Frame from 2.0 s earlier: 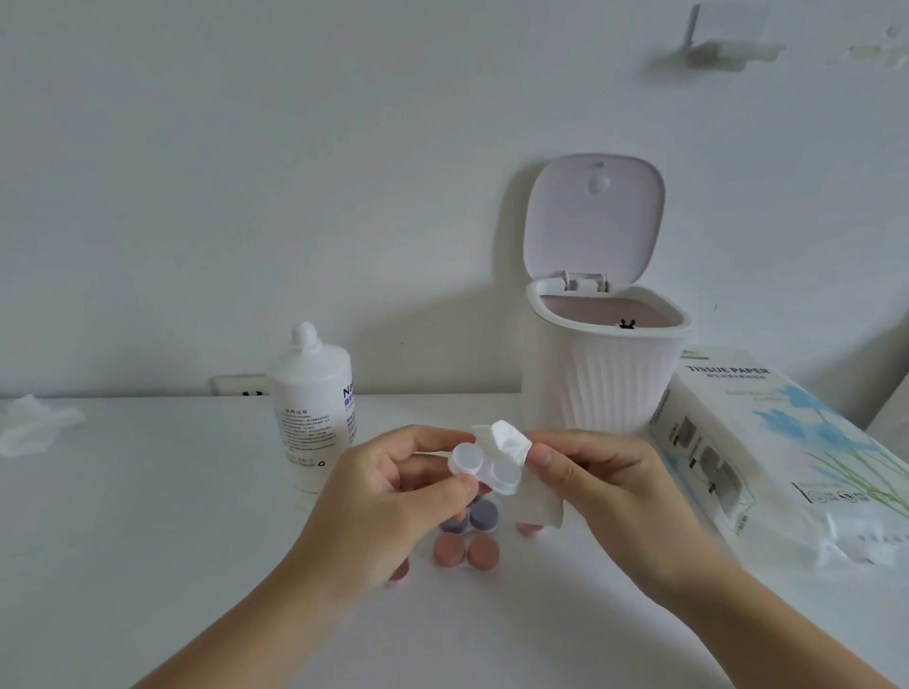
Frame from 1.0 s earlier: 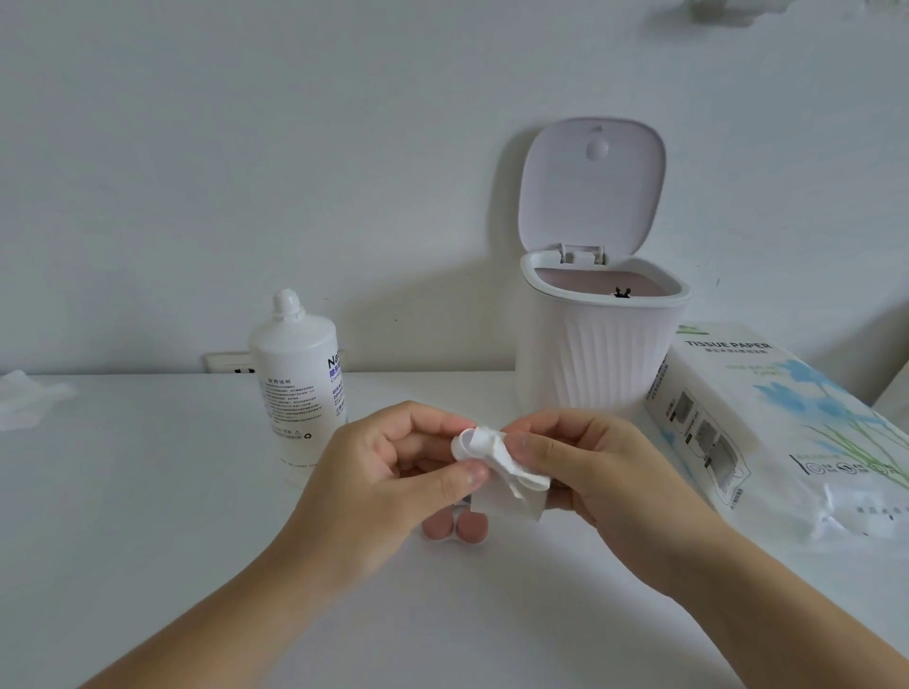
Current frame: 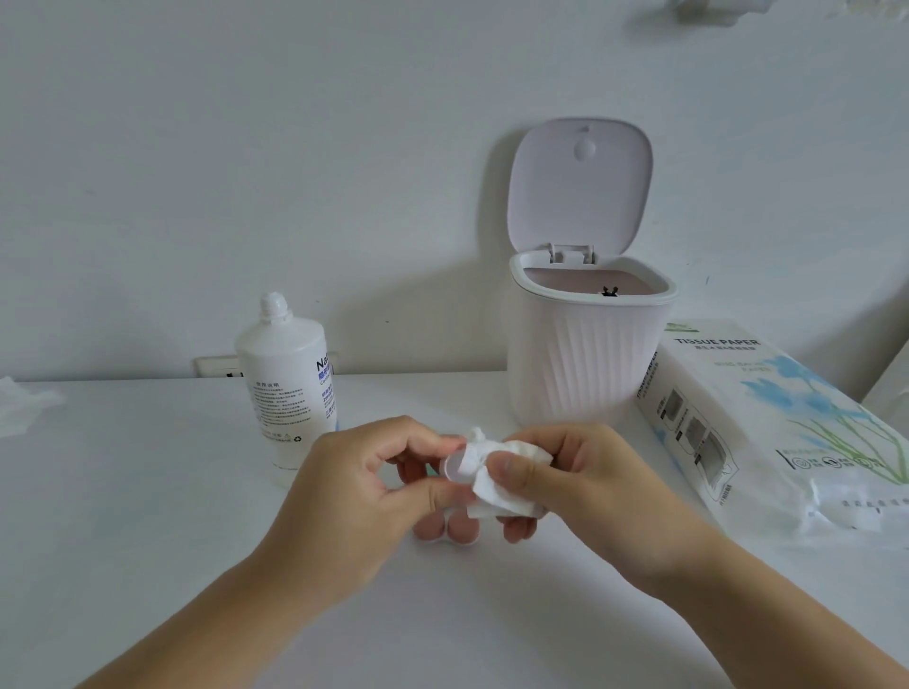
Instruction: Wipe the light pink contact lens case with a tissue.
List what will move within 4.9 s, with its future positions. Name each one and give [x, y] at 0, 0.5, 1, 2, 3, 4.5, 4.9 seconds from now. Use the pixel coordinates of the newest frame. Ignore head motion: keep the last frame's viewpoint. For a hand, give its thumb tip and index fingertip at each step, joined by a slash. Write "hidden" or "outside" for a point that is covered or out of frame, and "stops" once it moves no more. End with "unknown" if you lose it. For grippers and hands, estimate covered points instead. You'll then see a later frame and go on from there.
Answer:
translucent white contact lens case base: [469, 466] [467, 465] [463, 445] [460, 493] [469, 480] [458, 495] [463, 459]
folded white tissue: [506, 477] [501, 492] [498, 452] [494, 457] [509, 491] [487, 540] [554, 428]
left hand: [480, 491]/[469, 460] [458, 484]/[473, 443] [460, 468]/[468, 429] [455, 473]/[457, 445] [469, 503]/[488, 463] [452, 516]/[473, 478] [463, 477]/[453, 461]
right hand: [492, 454]/[482, 486] [483, 468]/[483, 501] [497, 429]/[482, 459] [478, 445]/[473, 484] [485, 445]/[478, 495] [470, 516]/[490, 552] [535, 424]/[522, 419]

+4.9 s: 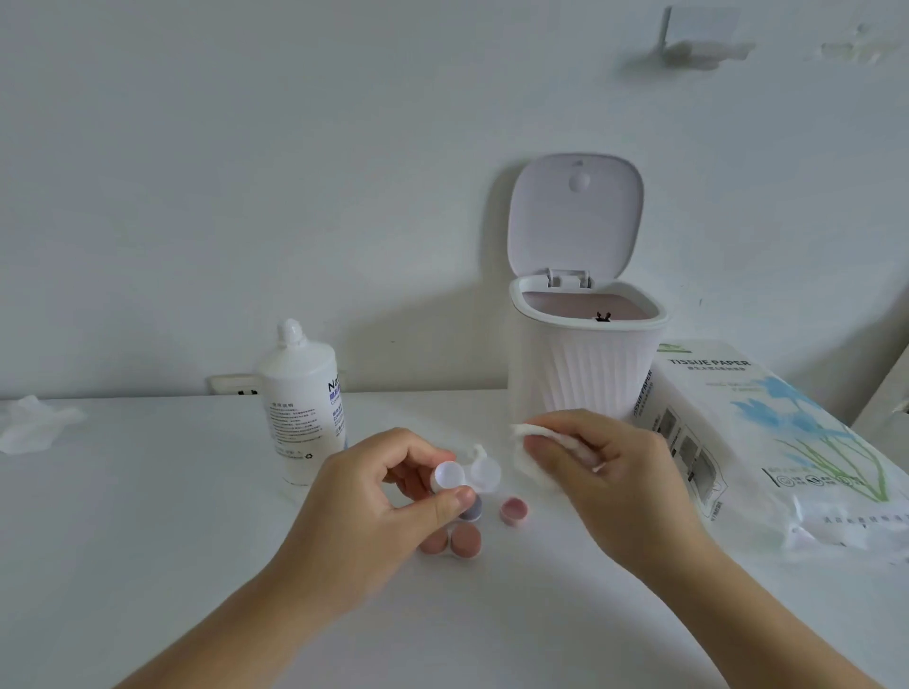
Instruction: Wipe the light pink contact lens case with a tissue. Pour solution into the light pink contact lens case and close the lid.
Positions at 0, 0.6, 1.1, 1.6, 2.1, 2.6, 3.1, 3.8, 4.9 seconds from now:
translucent white contact lens case base: [466, 476] [457, 469] [450, 456] [475, 448] [474, 454] [463, 462] [455, 479] [453, 486] [448, 497]
folded white tissue: [551, 446] [600, 518] [627, 510] [655, 502] stops
white lens solution bottle: [304, 411] [304, 411] [304, 411] [304, 411] [304, 419] [334, 428] [340, 447] [341, 449] [349, 452]
left hand: [466, 493]/[456, 478] [456, 481]/[440, 471] [450, 468]/[437, 455] [294, 371]/[283, 348] [332, 447]/[304, 389] [349, 487]/[335, 386] [329, 488]/[340, 402] [323, 477]/[337, 406] [310, 449]/[337, 402]
right hand: [534, 443]/[521, 438] [578, 472]/[607, 492] [464, 467]/[454, 442] [485, 459]/[480, 426] [482, 463]/[481, 442] [472, 474]/[469, 450] [470, 490]/[462, 470] [467, 497]/[461, 473] [459, 506]/[450, 488]

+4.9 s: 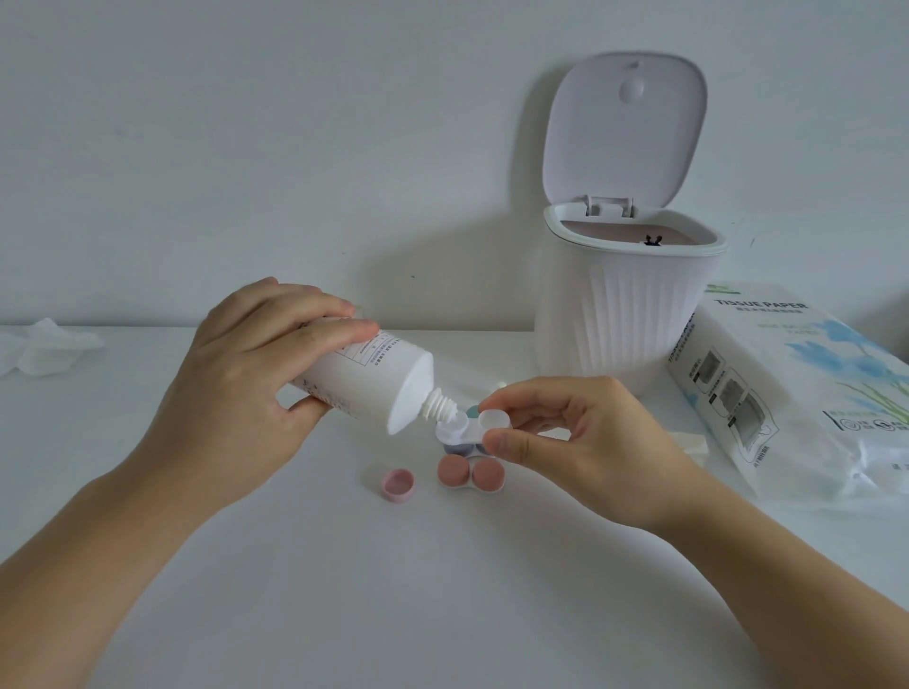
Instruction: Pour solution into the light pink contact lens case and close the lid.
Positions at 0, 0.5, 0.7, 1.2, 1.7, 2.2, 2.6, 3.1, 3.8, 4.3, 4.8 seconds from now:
white lens solution bottle: [368, 376] [366, 373] [366, 373] [366, 374] [366, 374] [365, 375] [364, 374] [355, 362] [361, 370] [360, 372] [354, 365]
left hand: [327, 375]/[354, 325] [328, 376]/[353, 324] [326, 375]/[353, 323] [327, 375]/[353, 324] [328, 379]/[353, 326] [329, 380]/[354, 327] [328, 380]/[354, 326] [341, 404]/[349, 316] [340, 398]/[353, 326] [330, 393]/[350, 327] [344, 412]/[355, 321]
right hand: [485, 436]/[476, 417] [487, 435]/[478, 421] [488, 433]/[479, 423] [487, 434]/[481, 422] [487, 434]/[479, 422] [488, 434]/[478, 422] [487, 433]/[479, 416] [492, 417]/[483, 403] [493, 424]/[484, 408] [489, 428]/[481, 416] [493, 420]/[485, 404]

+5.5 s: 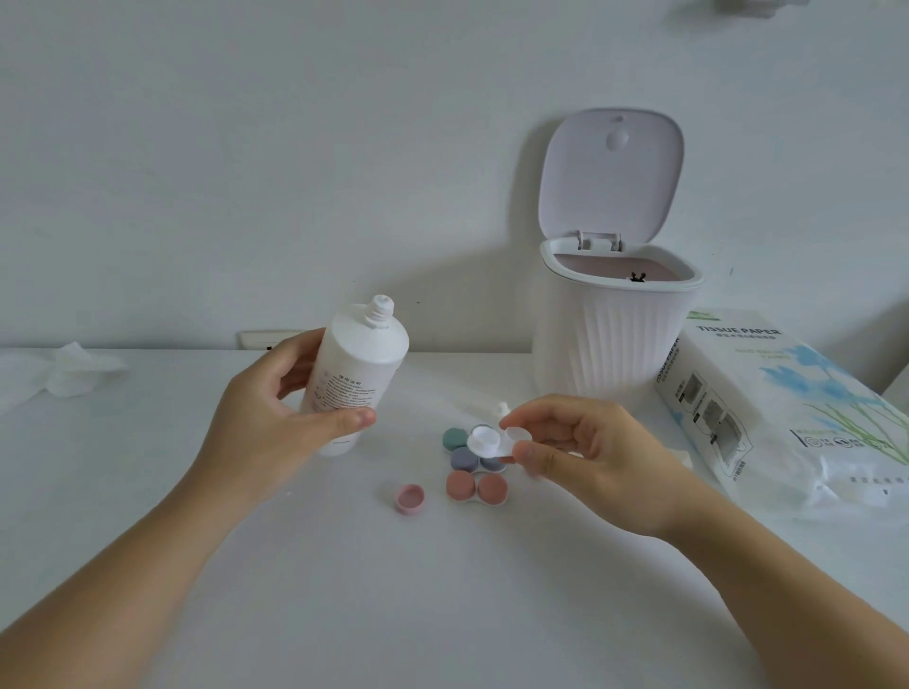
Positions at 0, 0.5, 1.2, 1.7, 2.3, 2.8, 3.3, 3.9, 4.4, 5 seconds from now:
translucent white contact lens case base: [498, 442] [519, 535] [517, 546] [498, 538] [502, 437] [520, 429] [505, 455] [503, 461] stops
white lens solution bottle: [354, 374] [351, 380] [349, 378] [353, 378] [355, 376] [382, 397] [397, 407] stops
left hand: [370, 425]/[348, 341] [372, 426]/[346, 339] [372, 426]/[344, 340] [372, 427]/[347, 341] [364, 431]/[350, 340] [374, 441]/[379, 357] [379, 431]/[390, 365] stops
right hand: [517, 450]/[505, 432] [524, 568]/[542, 543] [553, 524]/[524, 498] [516, 560]/[504, 513] [518, 457]/[514, 427] [532, 447]/[530, 434] [520, 470]/[519, 459] [517, 473]/[512, 461] stops

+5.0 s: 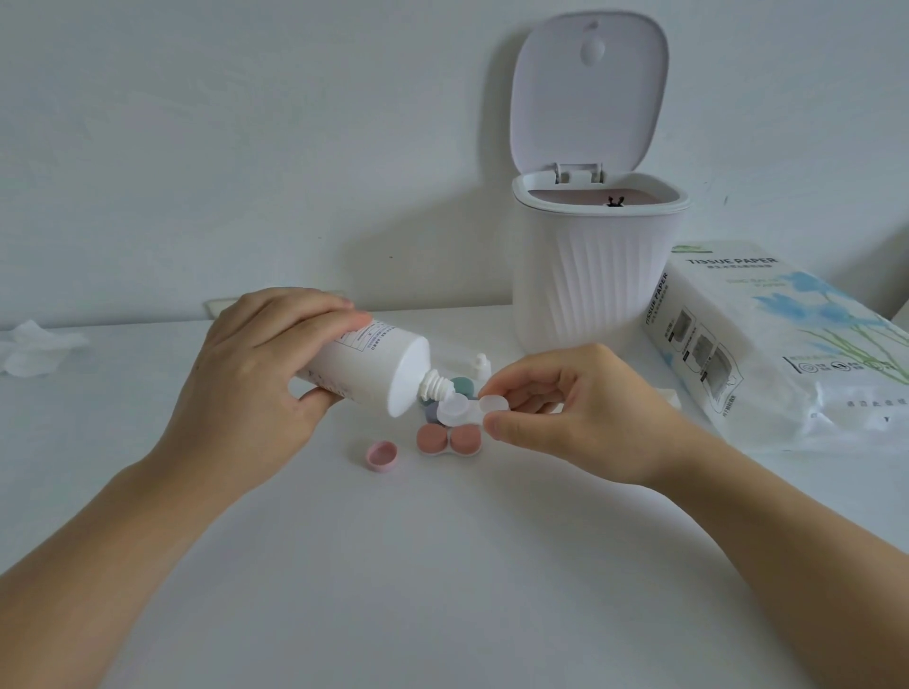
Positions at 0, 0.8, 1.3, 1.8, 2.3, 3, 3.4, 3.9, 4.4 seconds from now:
translucent white contact lens case base: [472, 411] [482, 398] [492, 375] [483, 379] [457, 413] [445, 422] [441, 423] stops
white lens solution bottle: [364, 362] [294, 315] [306, 330] [288, 312] stops
light pink lens case cap: [512, 414] [512, 414] [512, 414] [512, 414] [512, 414] [512, 414] [494, 411] [465, 406] [451, 419]
left hand: [337, 379]/[354, 316] [324, 355]/[289, 282] [331, 354]/[304, 303] [326, 345]/[257, 245] [448, 441]/[450, 387] [438, 437]/[441, 420] stops
right hand: [489, 422]/[483, 411] [498, 408]/[487, 393] [511, 387]/[500, 371] [501, 391]/[491, 376] [477, 425]/[463, 408] [499, 421]/[504, 396] [500, 389]/[496, 377] [469, 415]/[464, 385] [461, 431]/[433, 403]

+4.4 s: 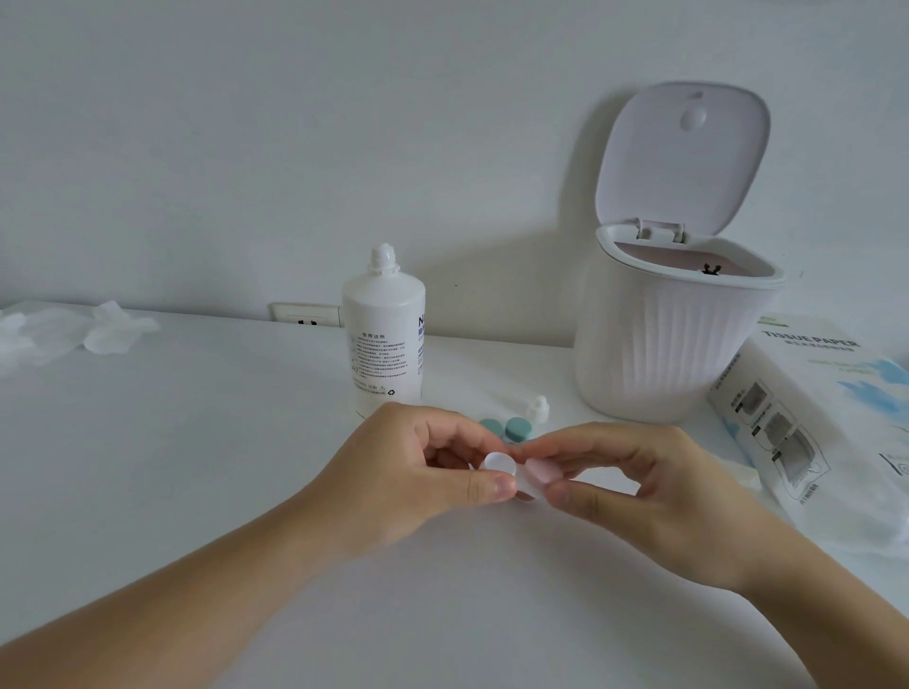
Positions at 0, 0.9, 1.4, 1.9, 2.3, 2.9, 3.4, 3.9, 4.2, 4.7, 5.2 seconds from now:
left hand: [515, 480]/[517, 459] [520, 486]/[528, 456] [518, 484]/[525, 454] [512, 483]/[519, 461] [517, 473]/[516, 450] [515, 474]/[512, 449] [515, 478]/[517, 452] [515, 473]/[513, 450] [517, 479]/[514, 454] [507, 503]/[504, 470] [461, 504]/[458, 458]
right hand: [544, 483]/[517, 450] [542, 468]/[525, 450] [527, 494]/[533, 467] [538, 474]/[526, 449] [547, 469]/[527, 428] [532, 475]/[534, 461] [524, 505]/[539, 458] [533, 504]/[528, 440] [527, 506]/[529, 448] [527, 499]/[523, 468] [541, 491]/[536, 471]

